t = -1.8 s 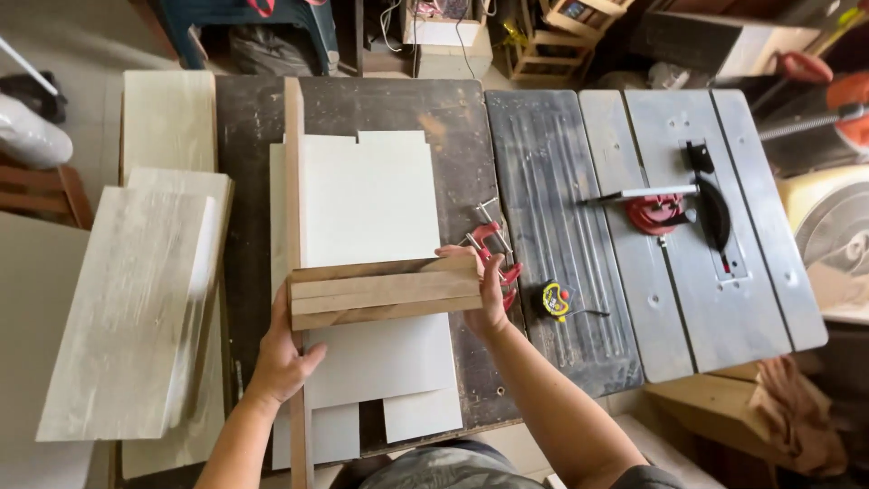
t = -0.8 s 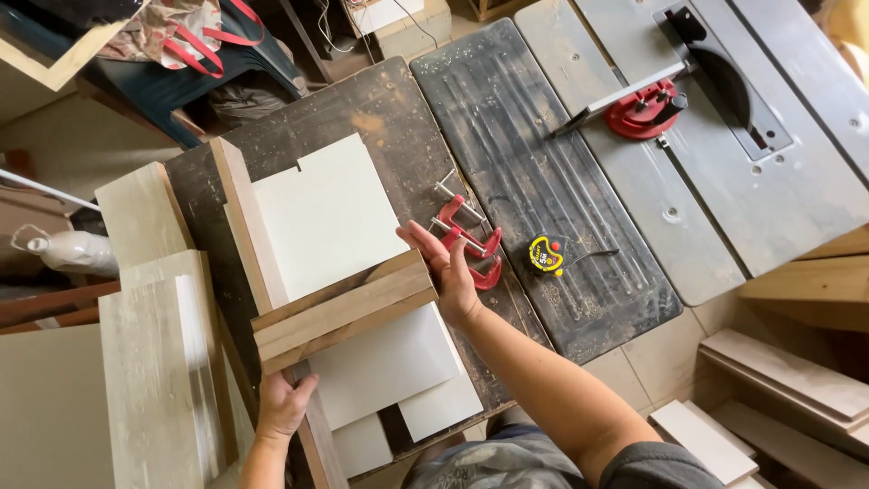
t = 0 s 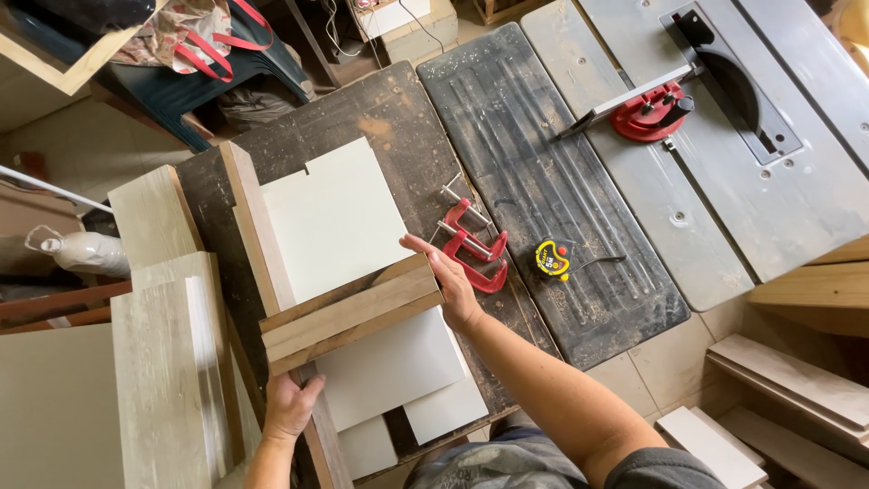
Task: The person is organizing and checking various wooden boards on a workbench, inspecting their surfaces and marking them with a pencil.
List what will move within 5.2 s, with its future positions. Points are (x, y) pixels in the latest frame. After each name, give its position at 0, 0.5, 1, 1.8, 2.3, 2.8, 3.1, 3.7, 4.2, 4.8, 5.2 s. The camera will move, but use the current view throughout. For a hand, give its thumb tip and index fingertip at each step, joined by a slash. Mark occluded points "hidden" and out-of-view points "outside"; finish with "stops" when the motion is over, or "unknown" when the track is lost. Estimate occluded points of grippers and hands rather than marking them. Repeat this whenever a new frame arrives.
long brown wooden plank: (277, 302) (273, 297) (231, 326) (279, 293) (287, 333) stops
small white board: (357, 334) (366, 325) (375, 320) (373, 306) (373, 306) (373, 306) (368, 295) (380, 301) (376, 304) (366, 357) (370, 350)
small white board: (353, 321) (361, 313) (370, 306) (368, 292) (368, 292) (368, 292) (366, 283) (371, 288) (367, 290) hidden hidden
small white board: (349, 306) (356, 300) (365, 294) (364, 279) (364, 279) (364, 279) (364, 270) (369, 274) (361, 280) hidden hidden
small white board: (344, 292) (350, 288) (359, 282) (359, 266) (359, 266) (359, 266) (363, 258) (368, 261) (357, 270) hidden hidden
left hand: (322, 373)/(319, 352) (308, 369)/(283, 334) (252, 400)/(218, 365) (273, 367)/(260, 344) unknown
right hand: (436, 252)/(408, 236) (439, 256)/(408, 246) (416, 326)/(415, 249) (541, 348)/(544, 360) (671, 290)/(659, 289) (662, 261)/(650, 263) (599, 284)/(589, 289) (600, 330)/(593, 336) (589, 378)/(590, 383) (531, 386)/(543, 395) (492, 370)/(491, 364)

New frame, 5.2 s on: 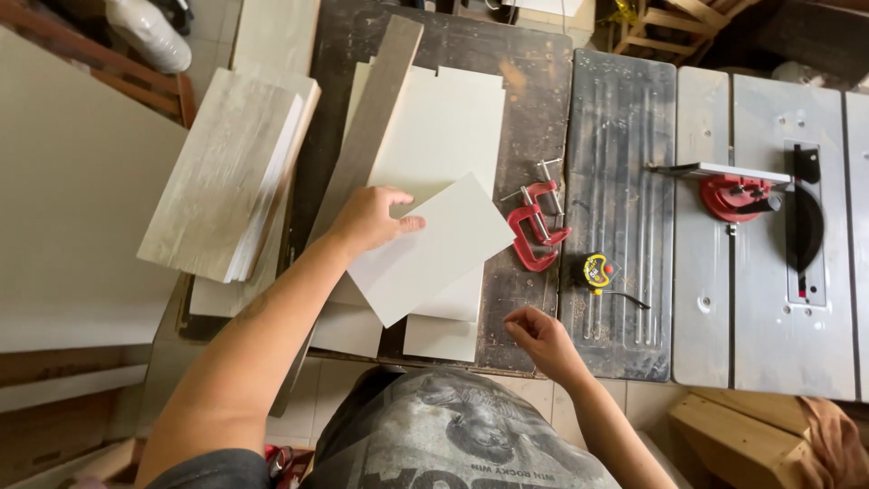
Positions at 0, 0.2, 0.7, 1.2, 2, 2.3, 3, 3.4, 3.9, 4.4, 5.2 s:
small white board: (430, 249) (430, 247) (432, 241) (452, 228) (441, 229) (441, 229) (441, 229) (441, 229) (448, 214) (443, 245) (438, 285)
pink pencil: hidden hidden hidden hidden hidden hidden hidden hidden hidden (345, 260) (305, 301)
left hand: (423, 226)/(411, 204) (372, 242)/(349, 222) (407, 296)/(377, 280) (299, 265)/(302, 266) (295, 259)/(306, 261) (301, 272)/(304, 274) (295, 233)/(293, 235) (381, 291)/(349, 273) (393, 273)/(371, 251) (379, 260)/(354, 235) (324, 247)/(327, 250)
right hand: (508, 328)/(507, 323) (517, 282)/(517, 275) (501, 238)/(504, 230) (525, 249)/(523, 245) (530, 292)/(518, 294) (522, 299)/(509, 301) (506, 284)/(507, 282) (518, 249)/(539, 232) (505, 237)/(520, 212) (511, 274)/(536, 228) (527, 252)/(512, 260)

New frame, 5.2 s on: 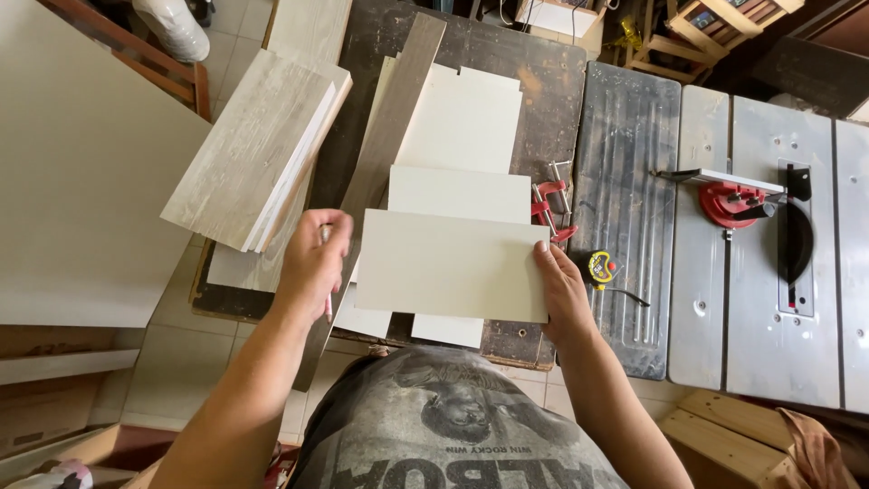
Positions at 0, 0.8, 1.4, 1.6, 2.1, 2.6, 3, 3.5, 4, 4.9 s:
small white board: (454, 266) (472, 235) (474, 251) (474, 286) (488, 237) (478, 318) (470, 331) (474, 332) (479, 331) (578, 331)
pink pencil: (327, 272) (322, 284) (318, 294) (348, 278) (393, 287) (372, 330) (376, 310) (379, 325) (389, 313) (364, 227)
left hand: (350, 221)/(350, 226) (365, 297)/(371, 287) (344, 260)/(348, 243) (395, 266)/(380, 230) (438, 272)/(426, 259) (419, 304)/(415, 309) (415, 292)/(420, 290) (425, 308)/(421, 320) (439, 309)/(436, 318) (390, 225)/(369, 213)
right hand: (540, 239)/(525, 248) (550, 250)/(548, 243) (562, 257)/(556, 245) (560, 248)/(553, 233) (509, 248)/(505, 234) (496, 296)/(473, 274) (485, 306)/(467, 277) (492, 310)/(477, 278) (497, 314)/(478, 285) (584, 329)/(590, 292)

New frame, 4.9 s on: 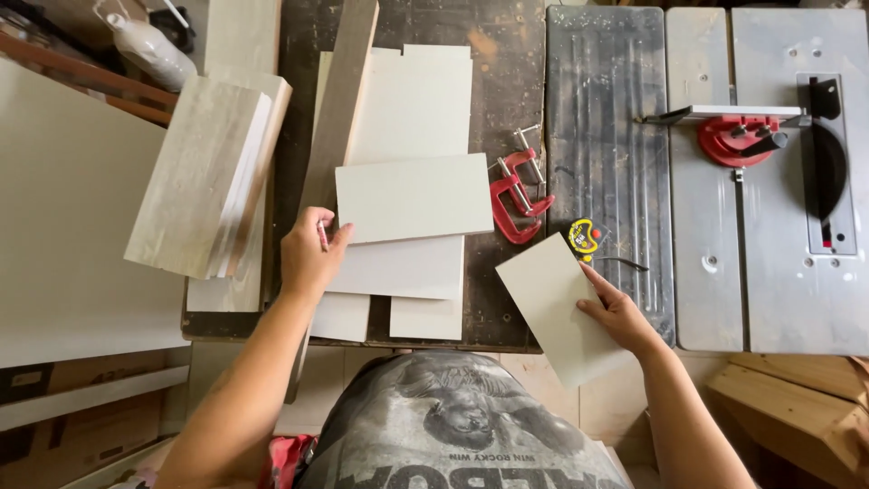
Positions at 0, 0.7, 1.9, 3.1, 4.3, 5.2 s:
small white board: (565, 310) (507, 249) stops
small white board: (414, 198) (387, 209) (374, 247) (565, 322) (509, 310) (509, 310)
small white board: hidden (364, 194) (364, 194) (364, 194) (349, 235) (303, 272)
pink pencil: (323, 236) (324, 254) (305, 317) (348, 290) (298, 248) (301, 274)
left hand: (348, 230)/(327, 221) (345, 250)/(333, 234) (319, 300)/(332, 301) (365, 282)/(371, 274) (315, 239)/(312, 233) (256, 226)/(270, 225)
right hand: (578, 304)/(581, 263) (471, 269)/(484, 214) (486, 247)/(474, 246) (645, 347)/(642, 345) (465, 258)/(469, 219) (459, 233)/(459, 222)

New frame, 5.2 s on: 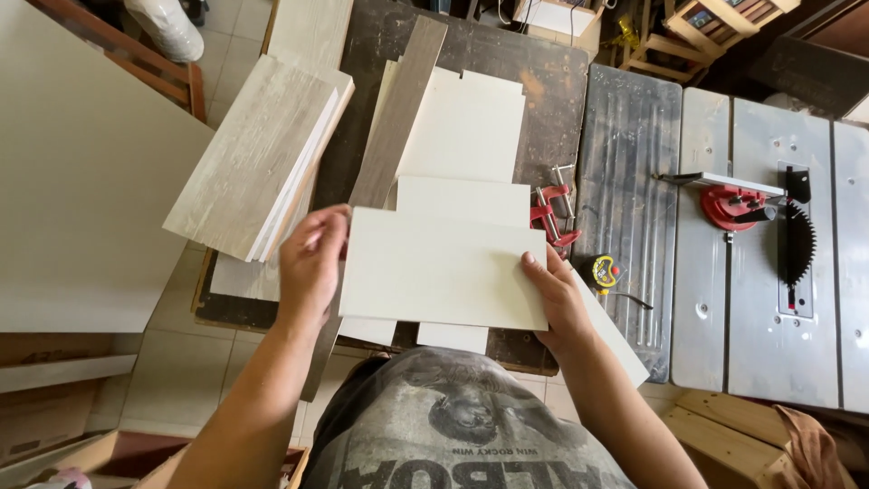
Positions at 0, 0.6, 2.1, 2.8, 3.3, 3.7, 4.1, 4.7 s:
small white board: (444, 269) (468, 247) (621, 342) (589, 361) stops
small white board: (463, 201) (463, 201) (463, 201) (463, 201) (486, 217) (457, 306) (443, 268) (458, 258)
pink pencil: (375, 271) (401, 297) (446, 298) (363, 305) (347, 289) (336, 279) (336, 271) (419, 297)
left hand: (342, 218)/(348, 218) (419, 294)/(422, 288) (456, 291)/(460, 294) (375, 295)/(378, 291) (339, 287)/(357, 284) (364, 262)/(365, 256) (352, 259)/(347, 239) (418, 326)/(426, 316)
right hand: (525, 253)/(519, 244) (536, 259)/(526, 260) (638, 391)/(645, 388) (503, 266)/(525, 262) (557, 249)/(557, 245) (547, 327)/(551, 284) (540, 277)/(547, 238) (533, 274)/(522, 270)

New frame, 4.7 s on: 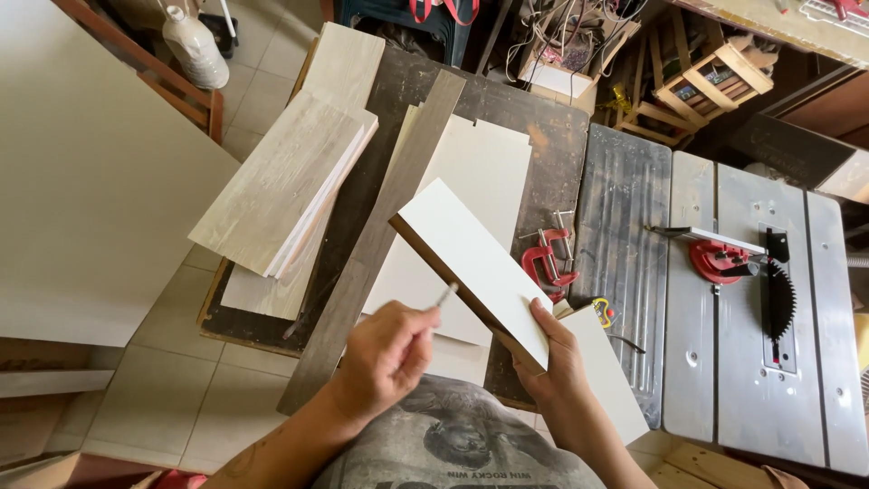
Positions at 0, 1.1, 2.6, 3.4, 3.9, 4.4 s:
long brown wooden plank: (376, 238) (376, 238) (379, 221) (353, 214) (351, 216) (347, 219)
small white board: (474, 274) (588, 302) hidden hidden hidden hidden
pink pencil: (434, 310) (430, 291) (317, 305) (305, 314) stops
large white panel: (478, 211) (478, 211) (478, 211) (439, 213) (449, 214) (489, 224)
left hand: (432, 336)/(439, 328) (432, 309)/(441, 305) (355, 337)/(324, 296) (339, 326)/(304, 296) stops
right hand: (535, 302)/(524, 298) (629, 355)/(627, 335) (485, 346)/(499, 325) (476, 324)/(484, 320) (462, 309)/(471, 311) (544, 288)/(539, 273)

